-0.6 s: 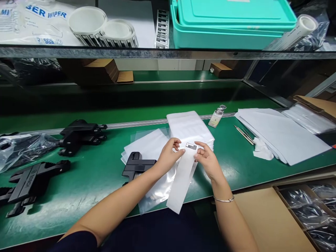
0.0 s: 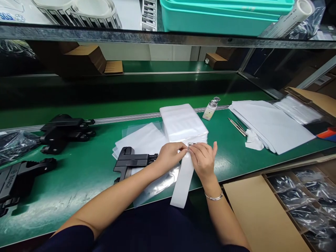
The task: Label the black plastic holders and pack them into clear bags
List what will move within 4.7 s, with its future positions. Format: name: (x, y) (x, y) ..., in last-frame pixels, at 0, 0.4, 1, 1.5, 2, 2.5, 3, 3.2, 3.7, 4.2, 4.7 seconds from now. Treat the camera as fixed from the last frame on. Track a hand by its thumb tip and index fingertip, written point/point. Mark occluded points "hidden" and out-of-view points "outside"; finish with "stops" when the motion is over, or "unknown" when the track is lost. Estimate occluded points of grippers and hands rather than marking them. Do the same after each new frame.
black plastic holder: (131, 161) (131, 161) (131, 161) (131, 161) (131, 161) (124, 161) (127, 167) (126, 167) (124, 167) (125, 166) (133, 164)
white label backing strip: (183, 178) (181, 179) (179, 114) (181, 131) (147, 131) stops
small barcode label: (190, 146) (190, 146) (233, 148) (210, 148) (156, 157) (156, 155) (139, 170) (139, 170) (138, 170) (143, 167) hidden
left hand: (186, 150)/(190, 152) (187, 151)/(191, 153) (161, 92)/(160, 92) (170, 128)/(173, 131) (148, 163)/(155, 165) (121, 154)/(130, 145) (128, 167)/(135, 156) (128, 167)/(135, 157) (128, 167)/(135, 156) (129, 177)/(140, 172) (139, 170)/(145, 173)
right hand: (191, 149)/(187, 148) (191, 150)/(187, 150) (238, 150)/(237, 149) (215, 153)/(211, 152) (167, 158)/(164, 156) (159, 154)/(161, 159) (143, 164)/(145, 169) (143, 164)/(144, 169) (142, 164)/(144, 169) (149, 158)/(149, 162) (152, 166)/(150, 155)

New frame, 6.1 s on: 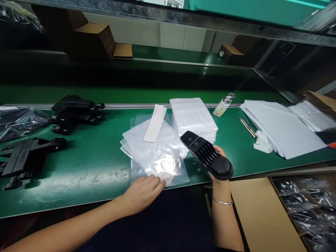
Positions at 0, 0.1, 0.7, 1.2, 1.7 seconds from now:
black plastic holder: (206, 155) (213, 164) (221, 170) (181, 180) (187, 178)
clear plastic bag: (158, 155) (157, 156) (152, 163) (155, 163) (154, 166)
left hand: (154, 186)/(161, 184) (152, 187)/(158, 189) (147, 170)/(147, 175) (163, 170)/(162, 171) (170, 175)/(171, 179)
right hand: (211, 155)/(210, 148) (217, 156)/(214, 149) (221, 162)/(215, 151) (194, 181)/(196, 165) (195, 180)/(198, 168)

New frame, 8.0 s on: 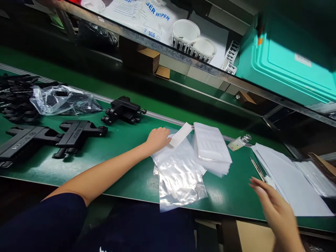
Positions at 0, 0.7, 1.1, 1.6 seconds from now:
white label backing strip: (180, 135) (179, 125) (185, 133) (172, 147)
left hand: (170, 140)/(168, 137) (176, 131)/(178, 123) (173, 139)/(174, 138) (131, 132)/(130, 135)
right hand: (256, 186)/(249, 179) (185, 148)/(188, 137) (189, 136)/(188, 138) (214, 153)/(208, 151)

